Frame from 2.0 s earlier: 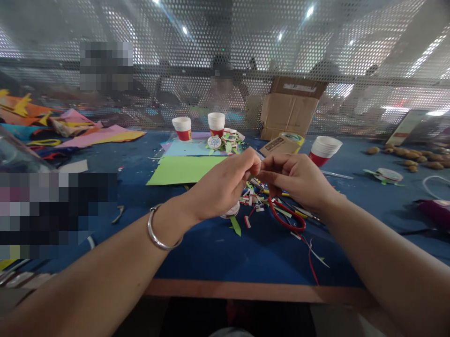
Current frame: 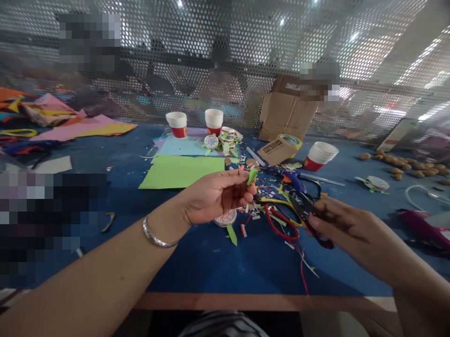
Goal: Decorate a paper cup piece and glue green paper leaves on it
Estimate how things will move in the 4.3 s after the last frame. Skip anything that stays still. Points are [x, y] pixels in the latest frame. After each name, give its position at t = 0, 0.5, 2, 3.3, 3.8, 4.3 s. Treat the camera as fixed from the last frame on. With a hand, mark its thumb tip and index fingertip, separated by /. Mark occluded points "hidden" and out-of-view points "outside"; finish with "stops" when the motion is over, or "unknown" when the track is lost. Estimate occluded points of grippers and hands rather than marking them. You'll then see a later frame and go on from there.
small green paper leaf: [252, 176] [248, 172] [260, 178] [264, 187] stops
small dark thread snips: [316, 227] [269, 171] [273, 182] [273, 184] [273, 186] [272, 188]
left hand: [247, 177]/[250, 182] [245, 172]/[248, 177] [260, 179]/[259, 184] [277, 190]/[264, 200] stops
right hand: [308, 217]/[315, 227] [278, 177]/[276, 184] [270, 184]/[268, 195] [270, 190]/[267, 202] [268, 194]/[267, 202] [270, 194]/[268, 203]

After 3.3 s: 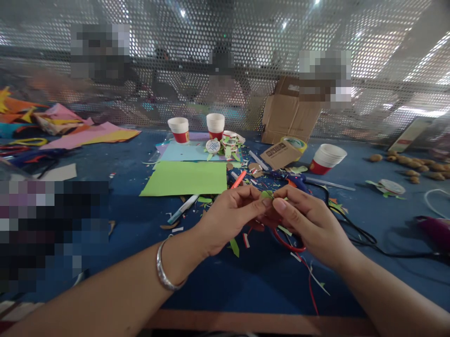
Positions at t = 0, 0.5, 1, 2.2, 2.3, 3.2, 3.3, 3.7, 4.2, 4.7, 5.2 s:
small green paper leaf: [266, 196] [269, 197] [269, 198] [264, 206] [264, 206] [267, 213] [268, 214] [269, 217] [261, 191] [265, 199] [265, 201]
small dark thread snips: [276, 198] [275, 199] [276, 200] [274, 206] [276, 202] [265, 199] [265, 200] [281, 200] [272, 196] [271, 200] [271, 203]
left hand: [281, 199]/[267, 209] [279, 197]/[269, 204] [282, 200]/[269, 207] [284, 210]/[266, 209] [280, 212]/[267, 210] [270, 221]/[268, 226] [270, 222]/[265, 228] [273, 220]/[268, 219] [264, 195]/[257, 195] [269, 199]/[263, 201] [269, 202]/[263, 204]
right hand: [273, 199]/[271, 211] [271, 203]/[271, 210] [273, 204]/[271, 212] [277, 199]/[280, 212] [277, 196]/[279, 208] [262, 214]/[267, 208] [261, 218]/[268, 206] [263, 213]/[275, 201] [270, 202]/[272, 203] [266, 207]/[269, 209] [265, 208]/[270, 216]

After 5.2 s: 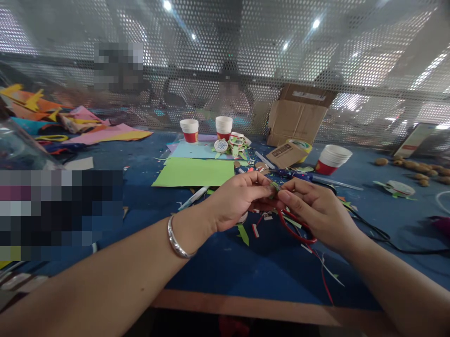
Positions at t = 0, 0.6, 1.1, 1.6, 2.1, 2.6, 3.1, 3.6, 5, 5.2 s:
small green paper leaf: [274, 187] [274, 192] [272, 190] [274, 190] [274, 192] [275, 187] [275, 190] [275, 191] [274, 198] [278, 197]
small dark thread snips: [280, 189] [279, 192] [278, 192] [279, 192] [279, 192] [285, 180] [281, 189] [280, 191] [289, 192] [294, 189]
left hand: [278, 189]/[273, 190] [279, 192]/[272, 192] [275, 193]/[272, 192] [281, 193]/[274, 195] [277, 195]/[274, 194] [278, 189]/[274, 191] [280, 194]/[277, 194] [280, 192]/[276, 194] [284, 214]/[276, 210] [282, 207]/[276, 203]
right hand: [275, 192]/[279, 204] [275, 194]/[277, 205] [275, 195]/[280, 207] [276, 195]/[279, 207] [277, 196]/[281, 207] [283, 186]/[287, 197] [278, 195]/[281, 205] [278, 195]/[284, 208] [272, 206]/[279, 199] [275, 202]/[284, 199]

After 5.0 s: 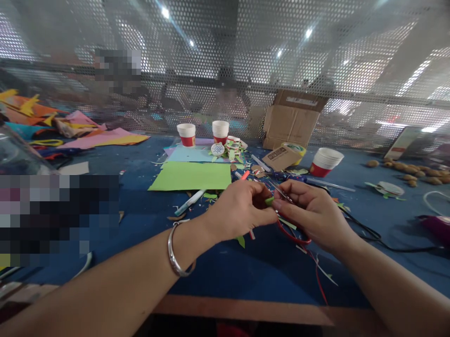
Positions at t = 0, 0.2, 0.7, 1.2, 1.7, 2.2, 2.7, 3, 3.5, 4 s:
small green paper leaf: [269, 200] [273, 199] [266, 184] [259, 182] [259, 185] [263, 194] [265, 193] [264, 194] [267, 196] [270, 196]
small dark thread snips: [283, 195] [288, 191] [281, 179] [278, 190] [277, 193] [274, 197] [273, 197] [272, 197] [273, 196] [276, 190]
left hand: [278, 216]/[271, 212] [277, 209]/[271, 205] [273, 190]/[261, 190] [264, 190]/[254, 186] [263, 192]/[256, 187] [265, 198]/[259, 196] [266, 198]/[258, 195] [270, 202]/[258, 197] [276, 204]/[263, 200] [275, 205]/[265, 201]
right hand: [267, 208]/[274, 201] [270, 204]/[278, 201] [286, 184]/[282, 201] [285, 189]/[281, 215] [284, 192]/[281, 217] [277, 193]/[279, 219] [276, 192]/[286, 218] [275, 193]/[285, 219] [276, 192]/[287, 219] [282, 188]/[290, 214]

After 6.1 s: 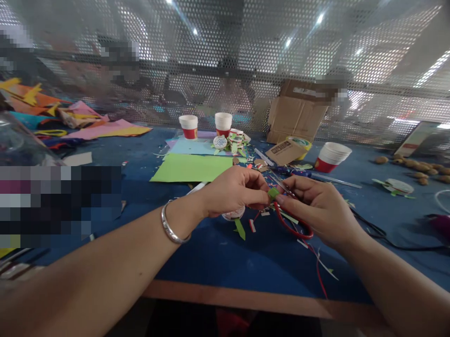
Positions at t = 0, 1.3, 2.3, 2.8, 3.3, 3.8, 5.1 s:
left hand: [274, 202]/[268, 197] [266, 196]/[263, 187] [267, 195]/[264, 189] [268, 193]/[269, 193] [269, 190]/[272, 195] [273, 196]/[275, 196] [275, 192]/[274, 195]
right hand: [270, 201]/[276, 197] [273, 201]/[272, 199] [273, 196]/[274, 196] [274, 193]/[273, 191] [270, 198]/[274, 188] [271, 203]/[277, 194] [271, 198]/[275, 194]

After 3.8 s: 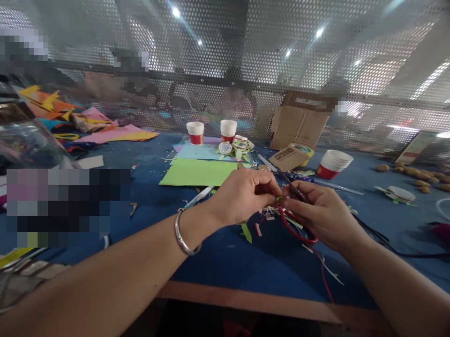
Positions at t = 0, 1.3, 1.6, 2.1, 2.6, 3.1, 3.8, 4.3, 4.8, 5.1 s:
small dark thread snips: [294, 190] [293, 190] [295, 190] [293, 184] [299, 182] [300, 182] [293, 188] [293, 186] [292, 185] [296, 192]
left hand: [279, 200]/[282, 200] [281, 197]/[280, 199] [282, 198]/[276, 207] [278, 190]/[275, 200] [282, 188]/[282, 199] [281, 192]/[278, 199] [274, 201]/[278, 203] [274, 190]/[274, 195] [274, 192]/[272, 196] [276, 200]/[275, 207]
right hand: [278, 207]/[283, 199] [277, 202]/[281, 198] [276, 203]/[282, 199] [278, 198]/[280, 194] [284, 189]/[286, 195] [281, 196]/[284, 195] [277, 198]/[282, 200] [275, 190]/[277, 193] [274, 194]/[276, 195] [278, 200]/[281, 201]

